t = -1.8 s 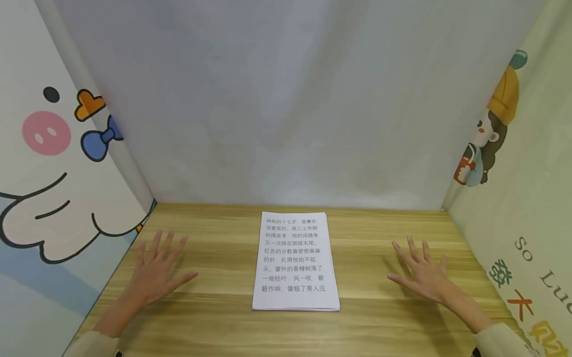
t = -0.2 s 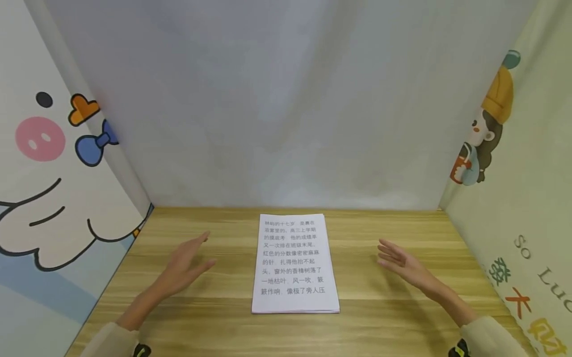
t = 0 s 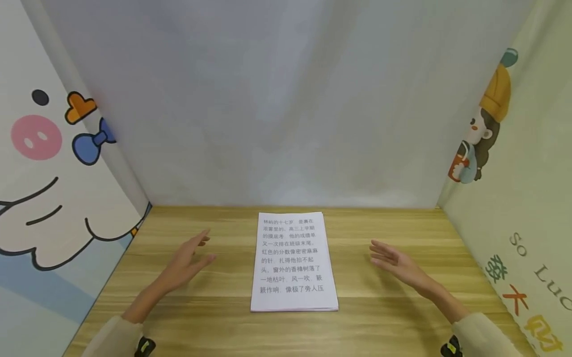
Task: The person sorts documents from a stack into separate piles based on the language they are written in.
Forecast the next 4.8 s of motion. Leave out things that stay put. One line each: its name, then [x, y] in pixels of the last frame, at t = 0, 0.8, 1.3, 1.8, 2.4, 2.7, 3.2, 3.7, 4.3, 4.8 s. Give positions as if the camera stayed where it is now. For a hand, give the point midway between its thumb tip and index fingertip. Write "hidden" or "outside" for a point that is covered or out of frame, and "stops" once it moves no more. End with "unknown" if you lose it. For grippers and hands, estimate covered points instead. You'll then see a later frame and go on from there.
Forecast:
left hand: [214, 238] [237, 242] [251, 243] [253, 246] [255, 250] [255, 250] [257, 251] [257, 254] [254, 254] [248, 255]
right hand: [365, 245] [342, 240] [333, 240] [326, 246] [323, 250] [323, 251] [321, 254] [322, 257] stops

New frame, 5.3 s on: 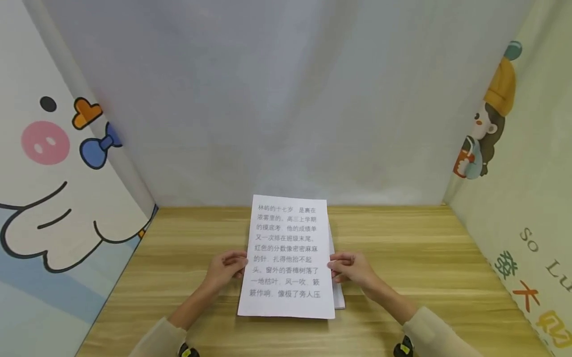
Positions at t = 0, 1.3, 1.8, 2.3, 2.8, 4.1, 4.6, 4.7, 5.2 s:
white sheet with Chinese text: [288, 255] [253, 253] [236, 258] [222, 260] [210, 261] stops
left hand: [246, 253] [215, 253] [200, 258] [186, 258] [177, 257] [173, 260] [178, 255] [181, 254] [210, 252]
right hand: [323, 257] [289, 251] [272, 253] [259, 255] [247, 257] [245, 258] [250, 252] [253, 251] [281, 251]

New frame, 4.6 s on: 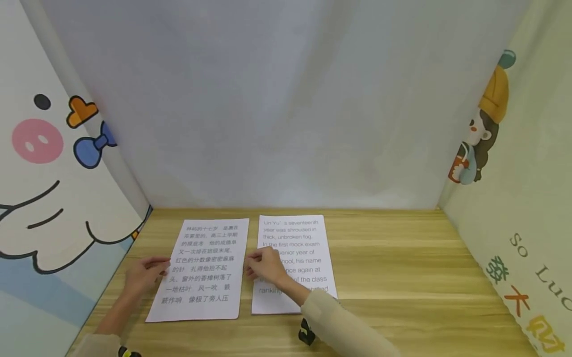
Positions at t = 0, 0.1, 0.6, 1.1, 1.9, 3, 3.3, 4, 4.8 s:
left hand: [172, 257] [175, 256] [205, 254] [236, 257] [249, 257] [254, 260] [254, 258] [256, 260] [259, 255]
right hand: [245, 254] [249, 253] [277, 253] [324, 255] [330, 264] [327, 263] [327, 262] [324, 257] [327, 254]

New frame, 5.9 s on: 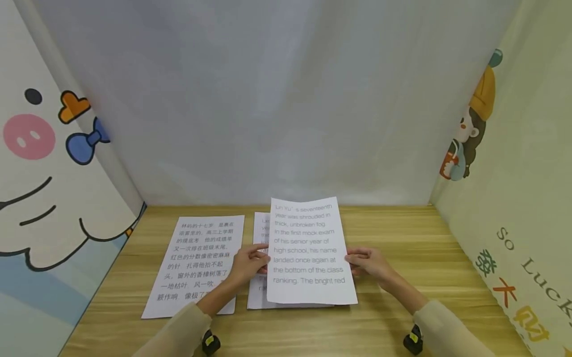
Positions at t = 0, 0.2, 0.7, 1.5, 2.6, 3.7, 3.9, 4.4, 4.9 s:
white sheet with English text: [308, 249] [313, 248] [324, 250] [342, 250] [370, 251] [371, 258] stops
left hand: [267, 248] [272, 246] [284, 248] [300, 244] [329, 248] [330, 251] [324, 252] [305, 259] [272, 255]
right hand: [338, 251] [343, 250] [353, 252] [368, 252] [394, 251] [402, 255] [403, 254] [385, 253] [357, 251]

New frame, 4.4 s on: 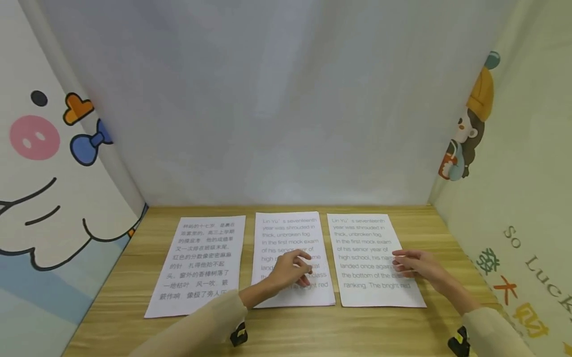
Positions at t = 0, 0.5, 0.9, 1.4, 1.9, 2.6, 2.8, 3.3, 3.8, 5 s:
white sheet with English text: [290, 256] [290, 256] [290, 256] [290, 256] [290, 256] [293, 251] [292, 250] [293, 252] [294, 252] [295, 245]
left hand: [306, 258] [273, 254] [255, 251] [249, 254] [248, 252] [253, 254] stops
right hand: [385, 252] [358, 251] [339, 251] [330, 251] [328, 251] [324, 253] [324, 253] [323, 253] [324, 254] [325, 250]

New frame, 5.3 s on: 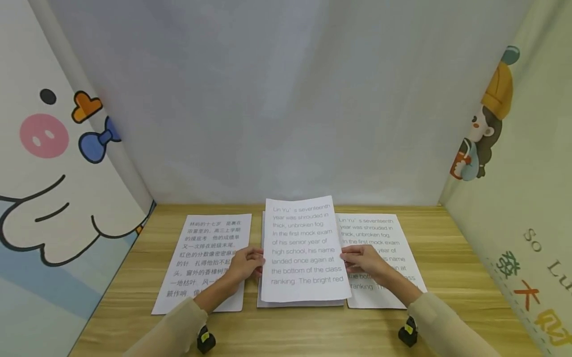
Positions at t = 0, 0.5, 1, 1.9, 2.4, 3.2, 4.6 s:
white sheet with English text: [303, 248] [309, 248] [317, 244] [339, 245] [357, 247] [378, 253] [382, 256]
left hand: [262, 252] [268, 250] [275, 249] [297, 249] [314, 251] [335, 253] [337, 253]
right hand: [334, 250] [340, 250] [347, 251] [368, 251] [387, 253] [405, 255] [410, 256]

